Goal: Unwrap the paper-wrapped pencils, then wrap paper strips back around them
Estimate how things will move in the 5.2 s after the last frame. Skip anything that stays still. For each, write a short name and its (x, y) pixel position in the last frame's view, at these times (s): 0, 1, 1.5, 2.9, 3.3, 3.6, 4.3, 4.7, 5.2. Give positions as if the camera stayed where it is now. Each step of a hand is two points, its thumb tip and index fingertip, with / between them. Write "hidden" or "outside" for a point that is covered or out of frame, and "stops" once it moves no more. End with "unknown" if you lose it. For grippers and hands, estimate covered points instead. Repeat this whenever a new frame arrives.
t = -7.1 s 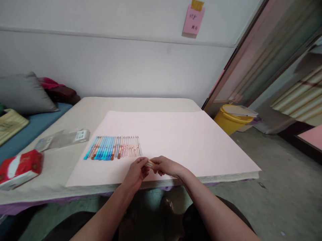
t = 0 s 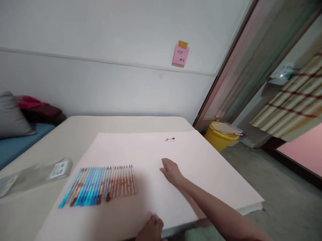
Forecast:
lavender-gray pencil: (133, 179) (133, 179) (134, 175) (140, 207) (141, 213) (141, 207) stops
right hand: (163, 167)/(163, 161) (140, 183)/(139, 181) (140, 182)/(140, 180) (144, 207)/(145, 215) (141, 207)/(143, 217) (143, 208)/(144, 215) (145, 207)/(145, 215) stops

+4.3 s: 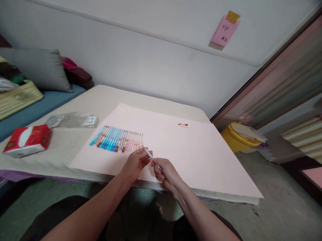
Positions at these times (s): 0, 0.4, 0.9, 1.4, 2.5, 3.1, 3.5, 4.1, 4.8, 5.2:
left hand: (148, 151)/(148, 150) (148, 152)/(148, 150) (147, 151)/(147, 149) (145, 150)/(146, 150) (145, 150)/(147, 149) (147, 151)/(147, 151) (147, 150)/(147, 151) (147, 151)/(147, 152) (145, 149)/(144, 151) (139, 146)/(137, 147)

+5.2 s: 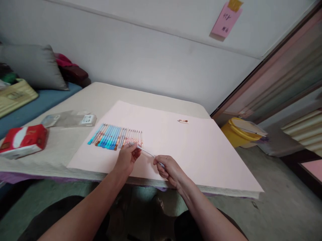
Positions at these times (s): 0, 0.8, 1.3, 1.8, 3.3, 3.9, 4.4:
lavender-gray pencil: (148, 154) (151, 156) (154, 154) (156, 151) (155, 161) (149, 158) (147, 157)
left hand: (138, 144)/(136, 145) (147, 150)/(145, 152) (142, 147)/(140, 149) (145, 148)/(144, 150) (153, 157)/(152, 159) (155, 161)/(155, 160) (153, 158)/(152, 158)
right hand: (157, 159)/(156, 163) (155, 160)/(157, 160) (163, 157)/(162, 156) (165, 155)/(165, 154) (159, 156)/(155, 156) (152, 160)/(149, 164) (153, 163)/(147, 160)

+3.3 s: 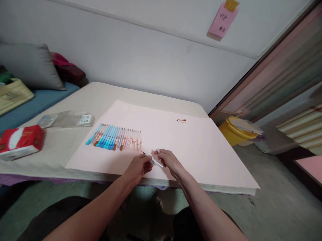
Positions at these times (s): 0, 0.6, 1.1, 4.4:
lavender-gray pencil: (154, 160) (147, 157) (145, 157) (183, 124)
left hand: (152, 156)/(151, 159) (154, 160)/(153, 159) (152, 157)/(151, 157) (161, 160)/(157, 161)
right hand: (157, 155)/(154, 155) (151, 159)/(148, 163) (152, 162)/(146, 159) (179, 147)/(176, 149)

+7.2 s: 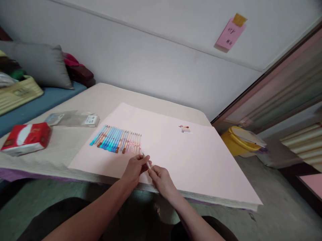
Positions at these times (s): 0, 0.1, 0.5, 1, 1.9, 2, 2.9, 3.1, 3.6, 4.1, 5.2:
pale pink patterned pencil: (148, 165) (148, 165) (154, 168) stops
left hand: (150, 156)/(146, 160) (150, 155)/(148, 159) (150, 157)/(147, 158) (150, 156)/(149, 157) (149, 156)/(149, 155) (149, 156)/(150, 154) (149, 156)/(149, 156) (149, 156)/(150, 154) (149, 157)/(150, 155) (149, 155)/(148, 157) (144, 153)/(144, 154)
right hand: (148, 169)/(152, 178) (149, 168)/(153, 177) (154, 164)/(152, 174) (155, 164)/(153, 173) stops

